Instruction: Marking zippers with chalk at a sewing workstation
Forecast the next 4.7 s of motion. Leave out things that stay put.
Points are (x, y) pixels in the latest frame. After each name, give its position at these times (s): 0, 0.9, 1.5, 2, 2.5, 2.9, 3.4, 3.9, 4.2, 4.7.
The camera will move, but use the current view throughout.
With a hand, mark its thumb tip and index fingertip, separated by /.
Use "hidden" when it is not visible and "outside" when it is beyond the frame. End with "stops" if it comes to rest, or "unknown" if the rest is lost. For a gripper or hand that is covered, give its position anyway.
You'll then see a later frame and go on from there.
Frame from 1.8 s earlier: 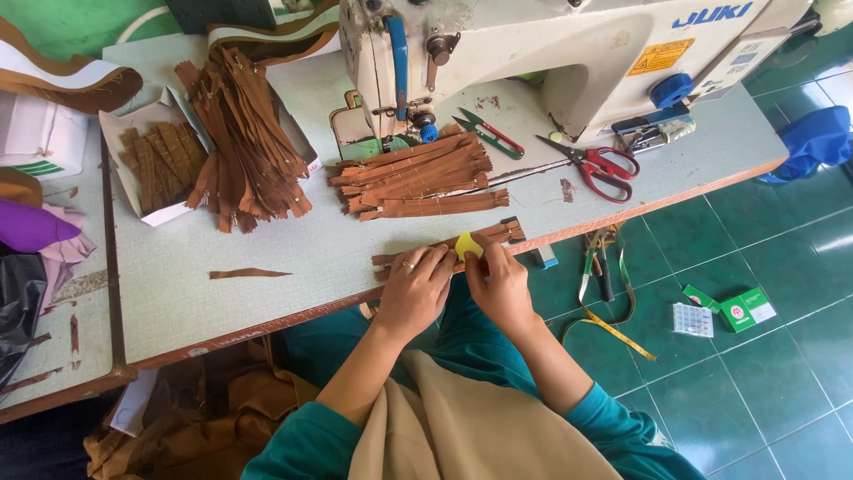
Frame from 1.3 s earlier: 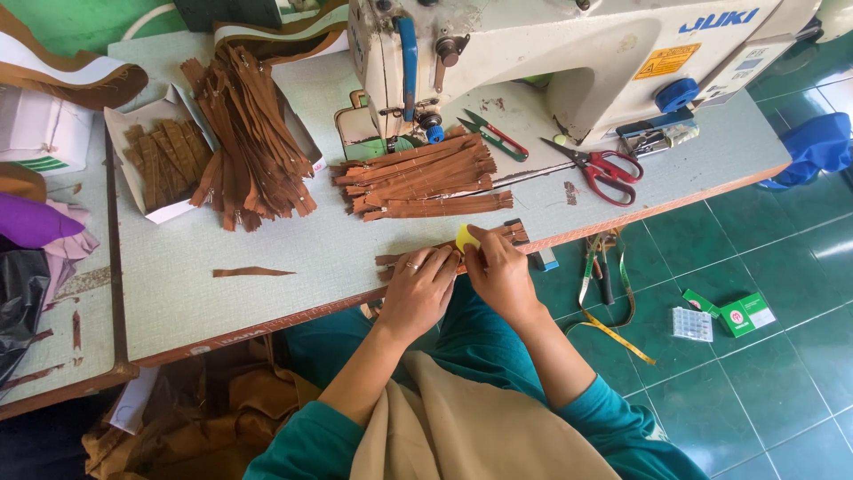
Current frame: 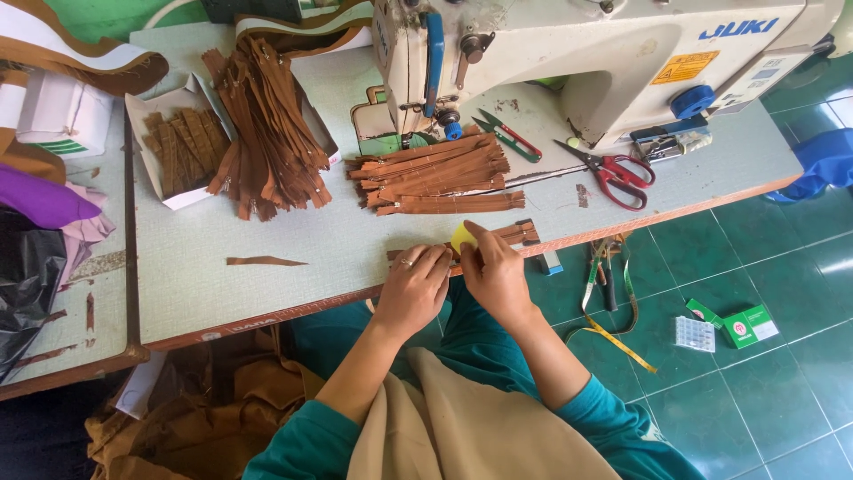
yellow tailor's chalk: (462, 237) (463, 250) (481, 234) (475, 235) (487, 217) (487, 217) (489, 217) (432, 256) (427, 255) (430, 246)
brown zipper: (462, 247) (465, 248) (462, 247) (461, 246) (461, 247) (455, 248) (451, 251) stops
left hand: (450, 270)/(453, 253) (450, 273)/(454, 257) (454, 262)/(452, 254) (453, 261)/(453, 253) (451, 264)/(451, 253) (384, 261)/(394, 249) (410, 262)/(408, 261) stops
right hand: (468, 243)/(467, 223) (466, 258)/(465, 240) (484, 241)/(487, 223) (478, 240)/(478, 222) (490, 225)/(497, 203) (491, 225)/(498, 202) (491, 223)/(497, 200) (438, 263)/(431, 244) (434, 263)/(429, 242) (438, 251)/(433, 232)

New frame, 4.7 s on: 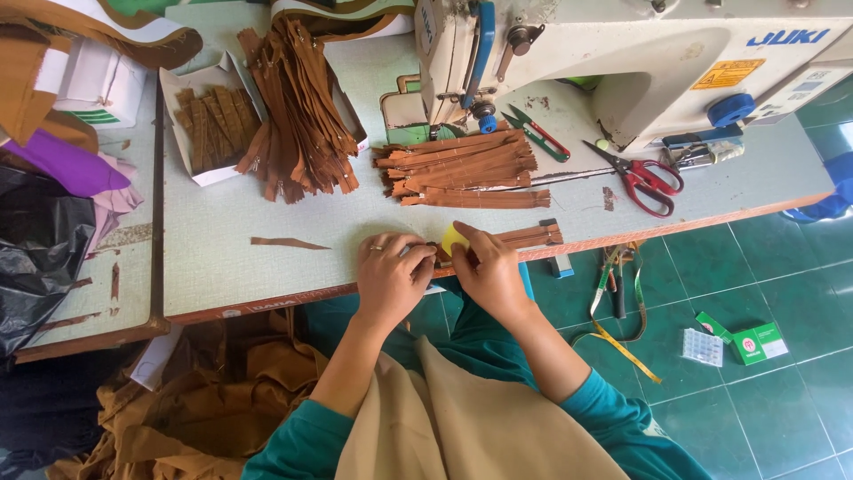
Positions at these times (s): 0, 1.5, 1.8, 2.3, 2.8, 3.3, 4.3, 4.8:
yellow tailor's chalk: (453, 240) (557, 219) (588, 209) (606, 207) (608, 208) (606, 207) (566, 228) (554, 220)
left hand: (427, 255)/(432, 253) (429, 250)/(420, 255) (438, 251)/(424, 256) (435, 250)/(423, 253) (431, 247)/(417, 255) (438, 235)/(431, 228) (537, 263)/(549, 245) (534, 262)/(547, 248)
right hand: (461, 246)/(457, 227) (553, 233)/(550, 230) (566, 223)/(575, 217) (557, 225)/(594, 207) (555, 226)/(596, 206) (554, 228)/(594, 206) (566, 236)/(571, 213) (554, 229)/(556, 209)

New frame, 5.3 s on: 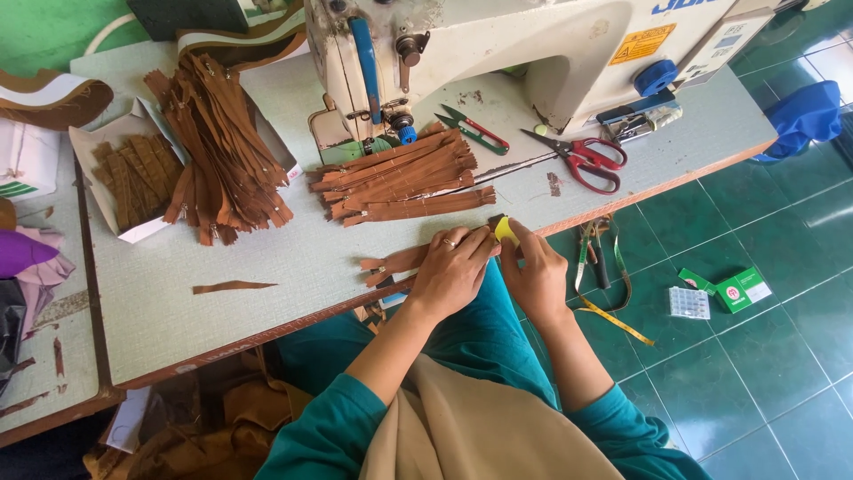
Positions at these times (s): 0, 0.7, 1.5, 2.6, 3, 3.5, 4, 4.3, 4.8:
yellow tailor's chalk: (505, 231) (523, 216) (512, 208) (456, 236) (454, 247) (483, 205) (488, 202) (472, 210) (432, 244)
left hand: (486, 259)/(496, 241) (484, 260)/(494, 242) (433, 273)/(443, 254) (435, 272)/(444, 257) (436, 272)/(445, 256) (435, 273)/(444, 254) (418, 278)/(424, 263) stops
right hand: (506, 240)/(510, 221) (527, 224)/(532, 202) (515, 213)/(520, 193) (457, 245)/(462, 227) (455, 256)/(459, 240) (478, 211)/(489, 189) (485, 209)/(493, 184) (472, 217)/(480, 194) (436, 248)/(431, 227)

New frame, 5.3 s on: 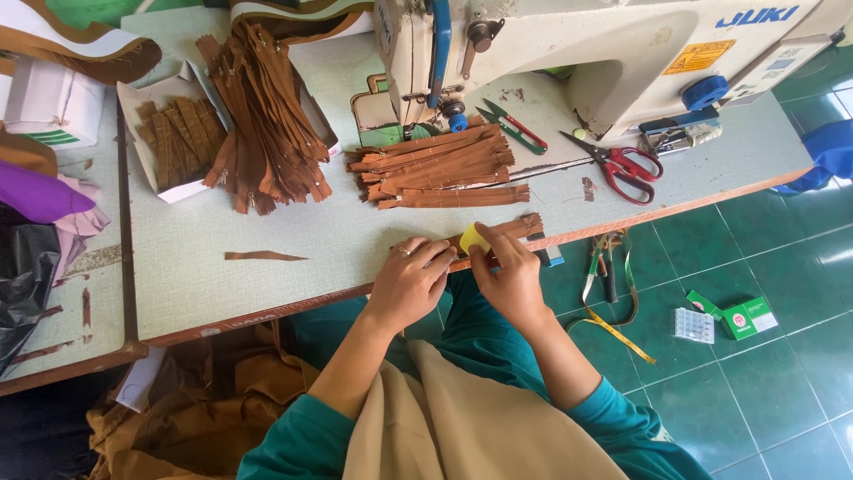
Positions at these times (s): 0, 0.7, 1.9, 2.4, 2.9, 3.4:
yellow tailor's chalk: (473, 240) (487, 217) (431, 240) (434, 241) (443, 252) (533, 213)
brown zipper: (464, 241) (465, 242) (451, 245) (451, 245) (452, 243) (458, 220)
left hand: (445, 266)/(454, 255) (445, 268)/(453, 257) (410, 256)/(413, 255) (411, 256)/(415, 254) (410, 256)/(414, 253) (414, 229)/(415, 225)
right hand: (477, 247)/(477, 223) (488, 225)/(500, 203) (435, 245)/(433, 222) (438, 246)/(437, 225) (447, 260)/(447, 236) (539, 216)/(536, 213)

